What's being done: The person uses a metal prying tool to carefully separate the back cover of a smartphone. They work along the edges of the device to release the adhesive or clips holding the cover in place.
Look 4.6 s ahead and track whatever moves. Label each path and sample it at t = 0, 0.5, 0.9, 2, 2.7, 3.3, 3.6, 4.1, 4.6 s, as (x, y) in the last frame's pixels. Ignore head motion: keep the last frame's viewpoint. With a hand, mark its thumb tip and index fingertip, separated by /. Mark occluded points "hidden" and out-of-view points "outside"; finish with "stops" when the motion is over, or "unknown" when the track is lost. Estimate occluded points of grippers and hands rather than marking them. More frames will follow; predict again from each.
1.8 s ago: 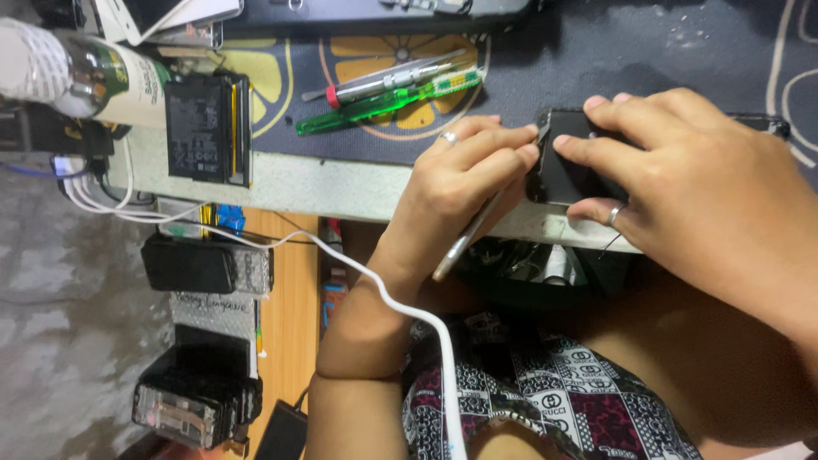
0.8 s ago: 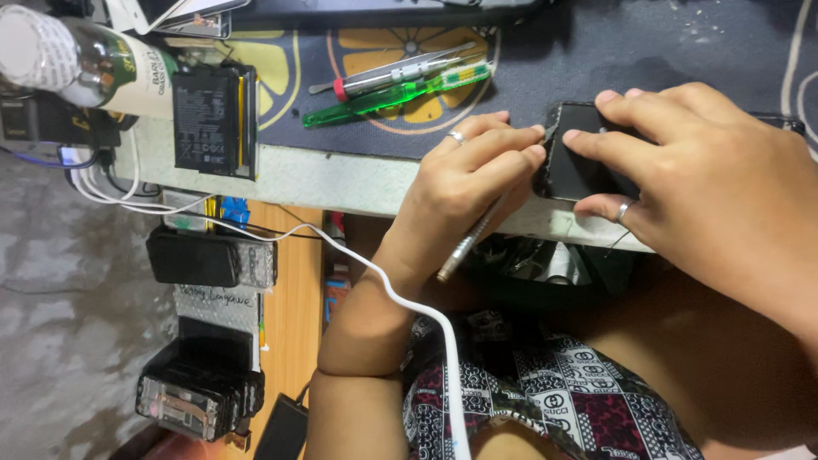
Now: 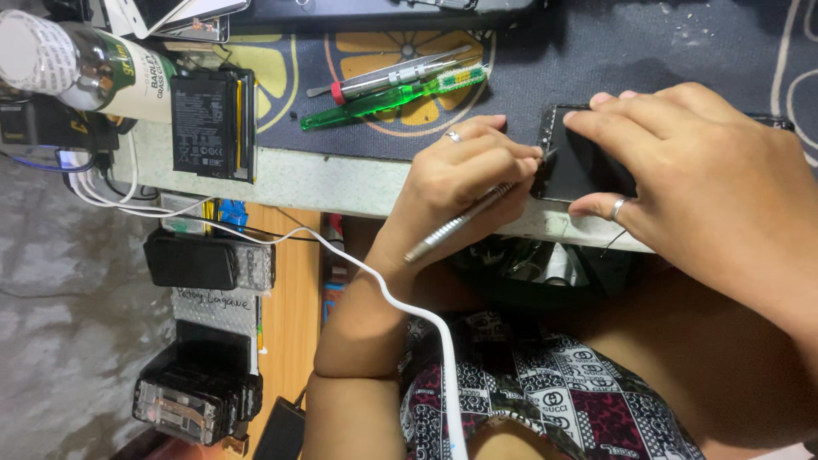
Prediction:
black smartphone frame: (660, 158) (660, 157) (658, 158) (659, 158) (660, 160) (650, 164) (646, 165) (638, 166) (638, 166)
silver craft knife prying tool: (481, 207) (479, 199) (473, 202) (477, 203) (459, 199) (436, 196) (429, 190) (445, 213) (372, 217)
left hand: (531, 181)/(524, 173) (522, 165)/(521, 149) (523, 165)/(512, 159) (527, 173)/(516, 168) (520, 183)/(512, 175) (499, 176)/(490, 165) (487, 168)/(478, 157) (508, 213)/(499, 200) (430, 237)/(425, 222)
right hand: (582, 211)/(582, 116) (580, 208)/(561, 131) (582, 208)/(573, 135) (583, 213)/(576, 127) (582, 210)/(578, 127) (558, 151)/(557, 145) (552, 150)/(565, 140) (565, 208)/(535, 170) (547, 278)/(512, 259)

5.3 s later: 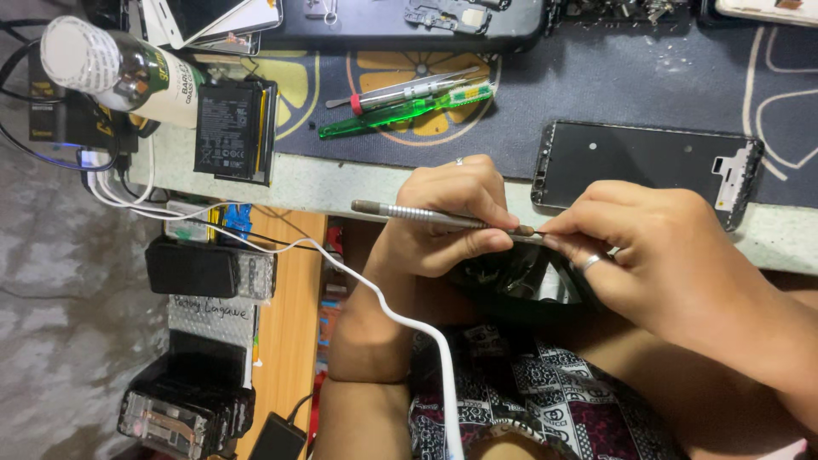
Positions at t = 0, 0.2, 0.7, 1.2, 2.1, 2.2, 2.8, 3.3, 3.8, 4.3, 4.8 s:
black smartphone frame: (645, 171) (645, 171) (645, 171) (645, 171) (645, 171) (645, 171) (645, 171) (643, 170) (639, 168) (634, 165) (621, 162)
silver craft knife prying tool: (450, 221) (452, 219) (452, 218) (412, 194) (422, 173) (422, 180) (417, 174) (421, 161) (422, 163) (420, 159) (469, 239)
left hand: (516, 241)/(502, 226) (516, 237)/(498, 224) (520, 234)/(509, 209) (473, 192)/(468, 187) (481, 175)/(473, 168) (483, 182)/(472, 180) (478, 173)/(470, 174) (468, 153)/(468, 135) (472, 155)/(469, 142) (476, 154)/(468, 140) (510, 193)/(498, 188)
right hand: (574, 250)/(557, 230) (565, 248)/(551, 228) (556, 223)/(557, 200) (636, 141)/(632, 127) (513, 277)/(518, 269) (534, 237)/(544, 223) (586, 191)/(590, 174) (561, 161)/(568, 146) (564, 140)/(574, 132) (587, 236)/(589, 183) (593, 239)/(535, 195)

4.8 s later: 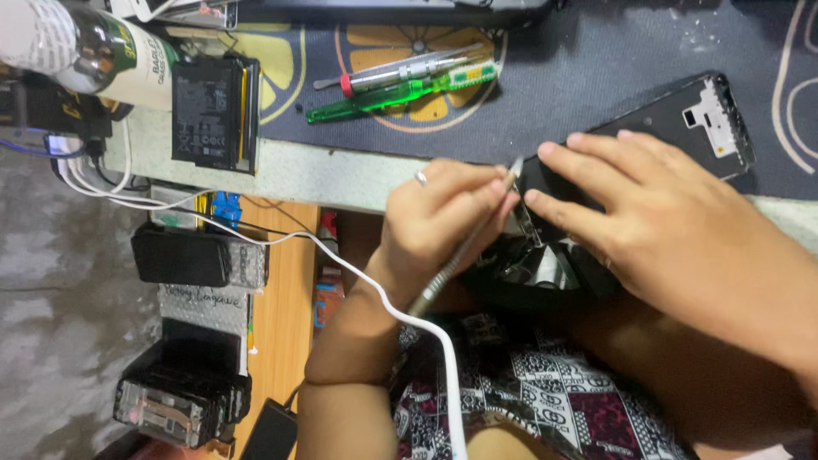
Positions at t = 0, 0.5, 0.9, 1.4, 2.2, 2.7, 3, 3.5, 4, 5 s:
silver craft knife prying tool: (468, 239) (471, 261) (468, 256) (473, 253) (465, 254) (469, 251) (471, 251) (469, 252) (477, 248) (487, 234)
left hand: (512, 190)/(499, 185) (506, 206)/(497, 210) (505, 201)/(495, 204) (501, 203)/(492, 201) (501, 197)/(489, 203) (505, 197)/(493, 203) (510, 195)/(498, 196) (509, 195)/(499, 199) (513, 194)/(500, 197) (531, 186)/(514, 179)
right hand: (598, 238)/(539, 191) (595, 247)/(542, 190) (596, 244)/(540, 190) (597, 242)/(538, 186) (597, 248)/(539, 188) (588, 274)/(542, 190) (589, 270)/(541, 190) (598, 250)/(540, 188) (603, 250)/(542, 186) (572, 259)/(547, 204)

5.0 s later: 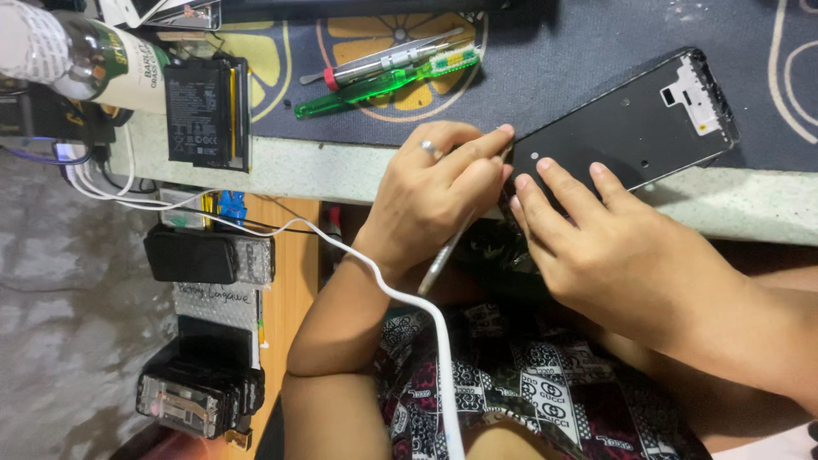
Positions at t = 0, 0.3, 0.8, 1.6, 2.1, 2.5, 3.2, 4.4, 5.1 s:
black smartphone frame: (616, 139) (620, 137) (614, 145) (613, 142) (585, 144) (575, 150) stops
silver craft knife prying tool: (464, 224) (439, 218) (473, 197) (414, 192) (410, 189) (464, 203) (479, 197) (477, 199) (466, 202)
left hand: (508, 174)/(489, 167) (489, 175)/(474, 173) (479, 177)/(505, 150) (461, 149)/(453, 129) (448, 147)/(442, 108) (482, 161)/(475, 131) (488, 159)/(486, 121) (490, 145)/(481, 132) (480, 160)/(477, 141)
right hand: (552, 247)/(526, 191) (556, 246)/(530, 194) (668, 148)/(751, 85) (564, 81)/(557, 35) (543, 189)/(535, 108) (537, 193)/(525, 121) (537, 194)/(528, 116) (539, 191)/(530, 117) (544, 191)/(529, 118)

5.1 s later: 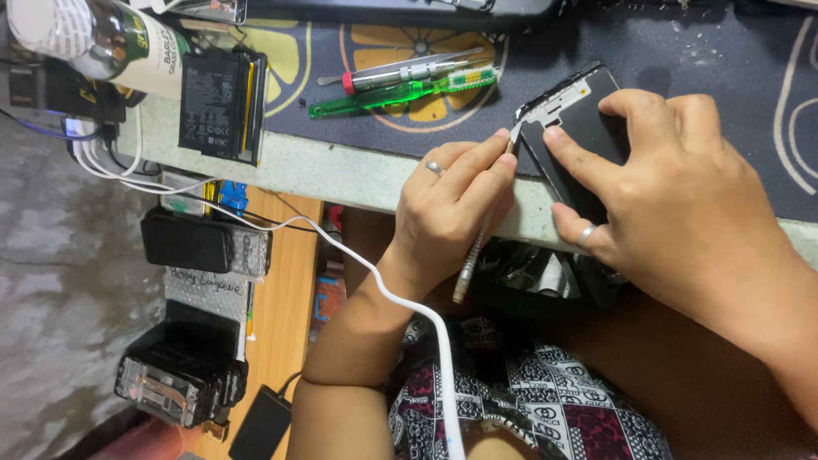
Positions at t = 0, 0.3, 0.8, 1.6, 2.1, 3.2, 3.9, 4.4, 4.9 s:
black smartphone frame: (597, 175) (595, 174) (604, 172) (577, 81) (577, 81) (577, 81) (623, 188) (625, 197) (627, 198)
silver craft knife prying tool: (488, 215) (490, 218) (502, 218) (510, 251) (511, 243) (424, 163) (444, 209) (468, 212) (471, 220)
left hand: (506, 175)/(507, 156) (509, 180)/(509, 154) (515, 187)/(512, 156) (527, 185)/(525, 158) (517, 168)/(523, 150) (436, 149)/(445, 128) (500, 183)/(497, 129) (491, 192)/(501, 179) (495, 204)/(502, 184)
right hand: (566, 210)/(558, 138) (572, 216)/(560, 146) (581, 143)/(554, 115) (336, 113)/(323, 107) (338, 83)/(326, 86) (564, 308)/(512, 261) (562, 188)/(559, 115) (556, 159)/(549, 125) (552, 150)/(551, 126)

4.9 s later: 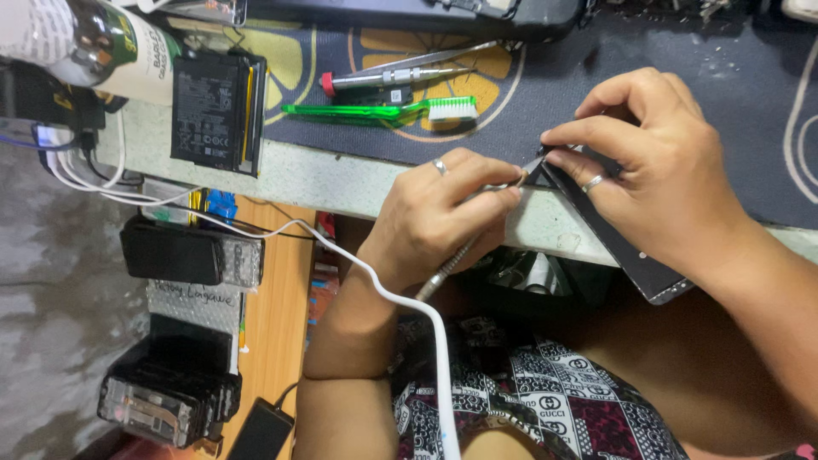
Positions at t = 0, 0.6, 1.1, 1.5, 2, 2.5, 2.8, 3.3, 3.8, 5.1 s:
silver craft knife prying tool: (478, 231) (515, 239) (521, 240) (511, 236) (507, 237) (504, 236) (499, 225) (506, 242) stops
left hand: (501, 214)/(510, 195) (530, 209)/(529, 193) (534, 206)/(534, 191) (532, 203)/(533, 183) (526, 207)/(531, 184) (526, 198)/(526, 188) (525, 186)/(519, 174) (523, 211)/(525, 188) (526, 211)/(526, 196) (523, 213)/(530, 186)
right hand: (556, 159)/(555, 135) (565, 154)/(553, 136) (564, 151)/(561, 121) (569, 154)/(559, 130) (557, 161)/(549, 141) (560, 160)/(550, 141) (557, 158)/(547, 139) (553, 157)/(554, 133) (554, 154)/(554, 132) (557, 157)/(568, 125)

